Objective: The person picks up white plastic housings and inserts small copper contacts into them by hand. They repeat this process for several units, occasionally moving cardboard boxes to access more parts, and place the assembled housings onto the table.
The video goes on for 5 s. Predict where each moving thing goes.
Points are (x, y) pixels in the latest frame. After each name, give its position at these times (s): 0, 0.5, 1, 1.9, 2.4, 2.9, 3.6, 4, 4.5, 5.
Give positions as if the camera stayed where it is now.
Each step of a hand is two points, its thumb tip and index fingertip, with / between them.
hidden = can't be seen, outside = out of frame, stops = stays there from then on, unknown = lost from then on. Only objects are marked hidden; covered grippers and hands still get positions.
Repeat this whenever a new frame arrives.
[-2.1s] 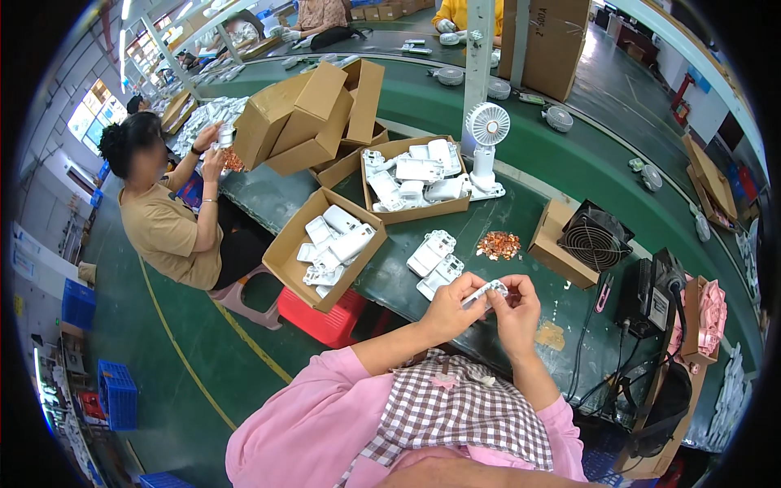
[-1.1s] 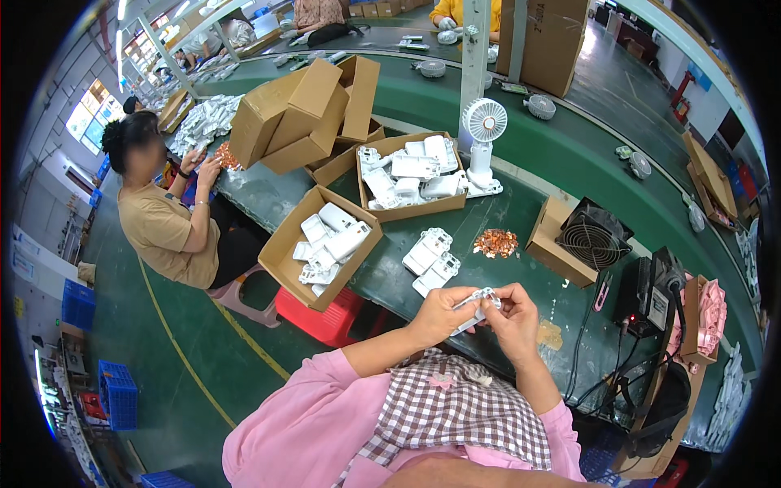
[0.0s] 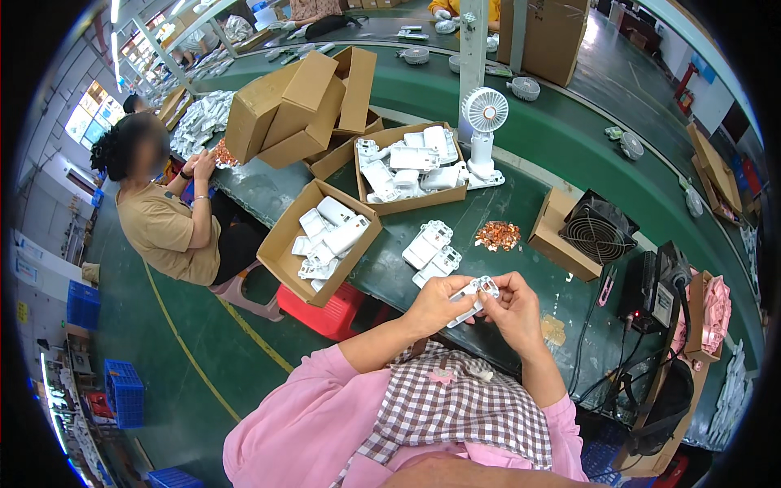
white plastic housing: (472, 299) (470, 297) (460, 292) (456, 294) (447, 280) (450, 276) (463, 280) stops
white plastic housing: hidden hidden hidden hidden hidden hidden (418, 151) (423, 141) (428, 167) (465, 254)
left hand: (477, 296)/(487, 288) (474, 299)/(483, 290) (457, 294)/(466, 287) (455, 294)/(465, 288) (425, 287)/(419, 279) (450, 296)/(441, 291) (422, 184)/(408, 146) (412, 158)/(406, 147) (429, 174)/(438, 162) (457, 252)/(477, 233)
right hand: (482, 293)/(488, 289) (481, 297)/(485, 290) (464, 291)/(468, 284) (462, 294)/(467, 287) (457, 275)/(462, 267) (466, 270)/(472, 258) (499, 253)/(503, 241) (502, 251)/(507, 249) (503, 247)/(510, 246) (506, 240)/(510, 244)

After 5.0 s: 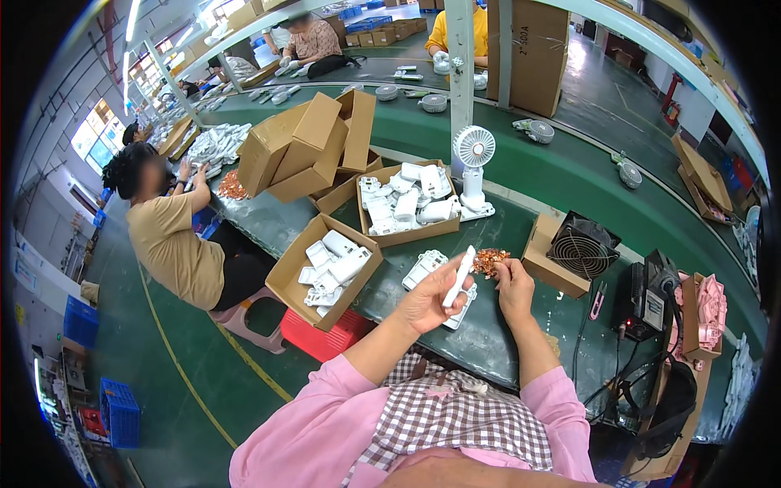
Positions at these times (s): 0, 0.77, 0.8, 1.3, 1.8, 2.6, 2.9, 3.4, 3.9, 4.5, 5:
white plastic housing: (459, 277) (473, 319) (474, 318) (472, 322) (469, 319) (464, 316) (459, 313) (460, 312) (464, 296) (467, 300) (468, 309)
left hand: (451, 274)/(469, 258) (479, 317)/(483, 317) stops
right hand: (497, 265)/(502, 269) (506, 307)/(508, 303) (506, 308)/(508, 304) (509, 311)/(504, 307) (499, 308)/(500, 305) (494, 313)/(493, 312) (495, 316)/(495, 315) (502, 321)/(505, 321) (482, 289)/(487, 284) (479, 295)/(486, 290) (479, 305)/(485, 300)

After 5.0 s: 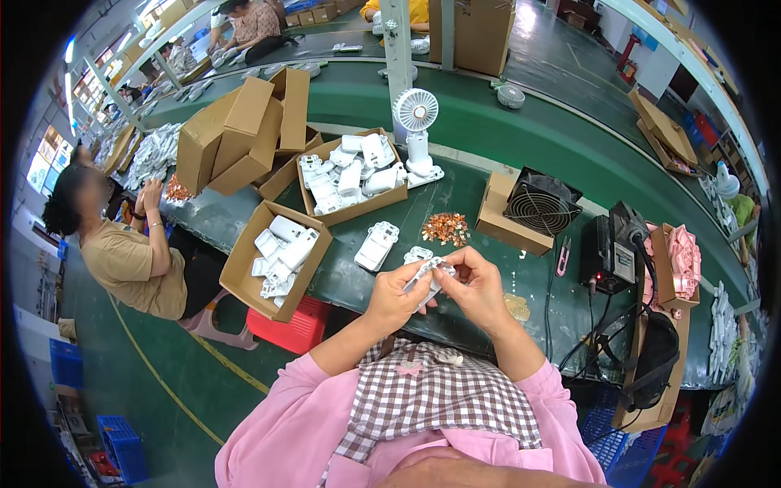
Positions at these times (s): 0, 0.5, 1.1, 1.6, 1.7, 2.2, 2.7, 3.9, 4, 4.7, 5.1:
white plastic housing: (426, 279) (418, 273) (426, 280) (424, 276) (419, 273) (405, 269) (394, 257) stops
white plastic housing: hidden hidden hidden hidden hidden hidden (321, 168) (320, 155) (323, 154) (440, 306) (439, 307)
left hand: (430, 275)/(439, 267) (421, 272)/(428, 267) (428, 278)/(435, 272) (300, 370)/(303, 356) (172, 485)/(189, 458) outside/(171, 483) (151, 468)/outside (309, 157)/(316, 146) (308, 158)/(316, 147) (444, 301)/(451, 293) (443, 303)/(449, 295)
right hand: (437, 273)/(443, 268) (427, 267)/(432, 259) (434, 276)/(440, 266) (429, 262)/(430, 259) (423, 261)/(427, 258) (406, 272)/(425, 260) (395, 256)/(413, 244) (458, 245)/(459, 243) (457, 245)/(459, 243) (467, 264)/(472, 262) (469, 263)/(475, 259)

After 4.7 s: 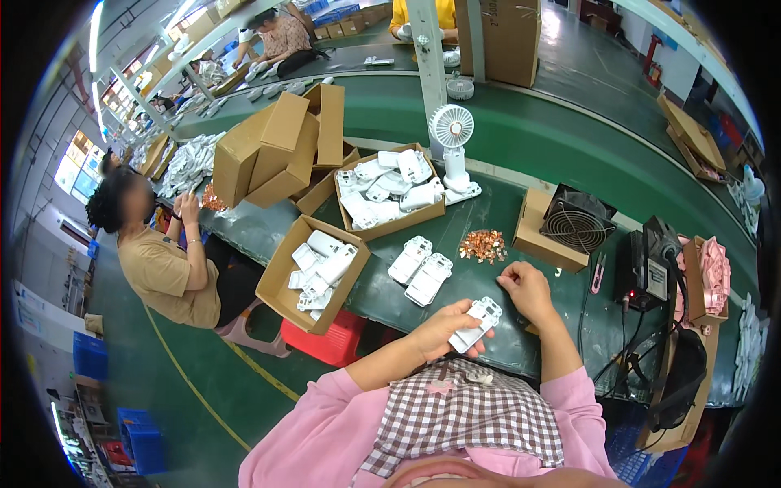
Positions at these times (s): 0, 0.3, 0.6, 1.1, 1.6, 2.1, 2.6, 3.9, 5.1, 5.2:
white plastic housing: (475, 325) (474, 325) (476, 324) (476, 320) (478, 315) (479, 313) (478, 313) (465, 308) (445, 295) (446, 294)
left hand: (479, 319)/(486, 312) (478, 321)/(484, 313) (482, 320)/(488, 313) (482, 315)/(486, 310) (486, 311)/(487, 305) (488, 310)/(485, 303) (485, 311)/(489, 302) (467, 305)/(475, 299) (424, 288)/(420, 276) (415, 269)/(413, 258)
right hand: (503, 281)/(507, 279) (505, 280)/(511, 276) (508, 284)/(512, 283) (511, 285)/(516, 283) (488, 303)/(493, 300) (490, 304)/(496, 298) (490, 306)/(496, 302) (473, 301)/(478, 297) (457, 284)/(465, 270) (461, 283)/(470, 269)

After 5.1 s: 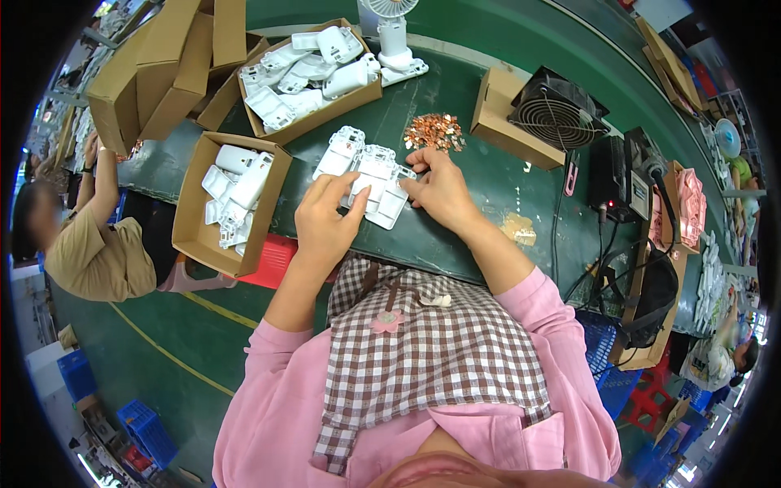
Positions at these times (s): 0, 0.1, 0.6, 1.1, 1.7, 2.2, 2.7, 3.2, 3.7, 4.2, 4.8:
white plastic housing: hidden hidden (273, 96) (301, 148) (409, 241) (408, 233) (412, 217) (415, 210) (423, 217) (421, 224) (401, 214)
left hand: (364, 192)/(357, 178) (349, 170)/(345, 156) (251, 98)/(270, 91) (308, 159)/(306, 143) (418, 245)/(425, 221) (413, 228)/(422, 215) (414, 214)/(421, 206) (423, 215)/(424, 201) (428, 225)/(432, 206) (421, 222)/(432, 208) (406, 209)/(415, 201)
right hand: (404, 181)/(412, 163) (410, 179)/(419, 161) (462, 156)/(461, 149) (447, 161)/(456, 157) (451, 162)/(459, 160) (460, 167)/(466, 164) (439, 195)/(444, 191) (428, 209)/(436, 205) (431, 211)/(445, 211) (428, 214)/(439, 211) (415, 205)/(420, 194)

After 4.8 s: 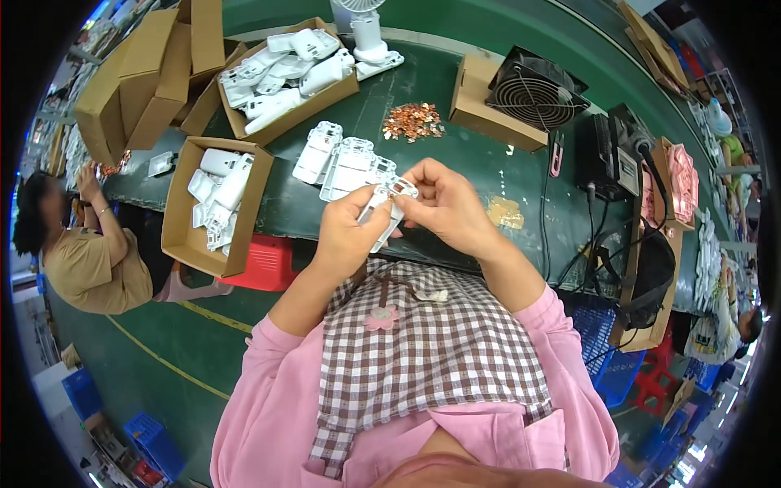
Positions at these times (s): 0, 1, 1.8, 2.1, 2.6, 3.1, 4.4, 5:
white plastic housing: (386, 209) (388, 223) (367, 198) (371, 191) stops
white plastic housing: hidden hidden hidden hidden (307, 54) (249, 76) (407, 197) (403, 209)
left hand: (390, 203)/(399, 195) (390, 225)/(397, 218) (339, 207)/(327, 201) (305, 92)/(313, 67) (290, 56)/(310, 43) (259, 73)/(255, 56) (412, 198)/(416, 190) (406, 198)/(416, 190)
right hand: (399, 199)/(403, 187) (398, 219)/(404, 212) (378, 184)/(398, 176) (407, 164)/(419, 161) (450, 162)/(449, 153) (441, 138)/(442, 136) (413, 192)/(425, 181) (413, 195)/(421, 190)

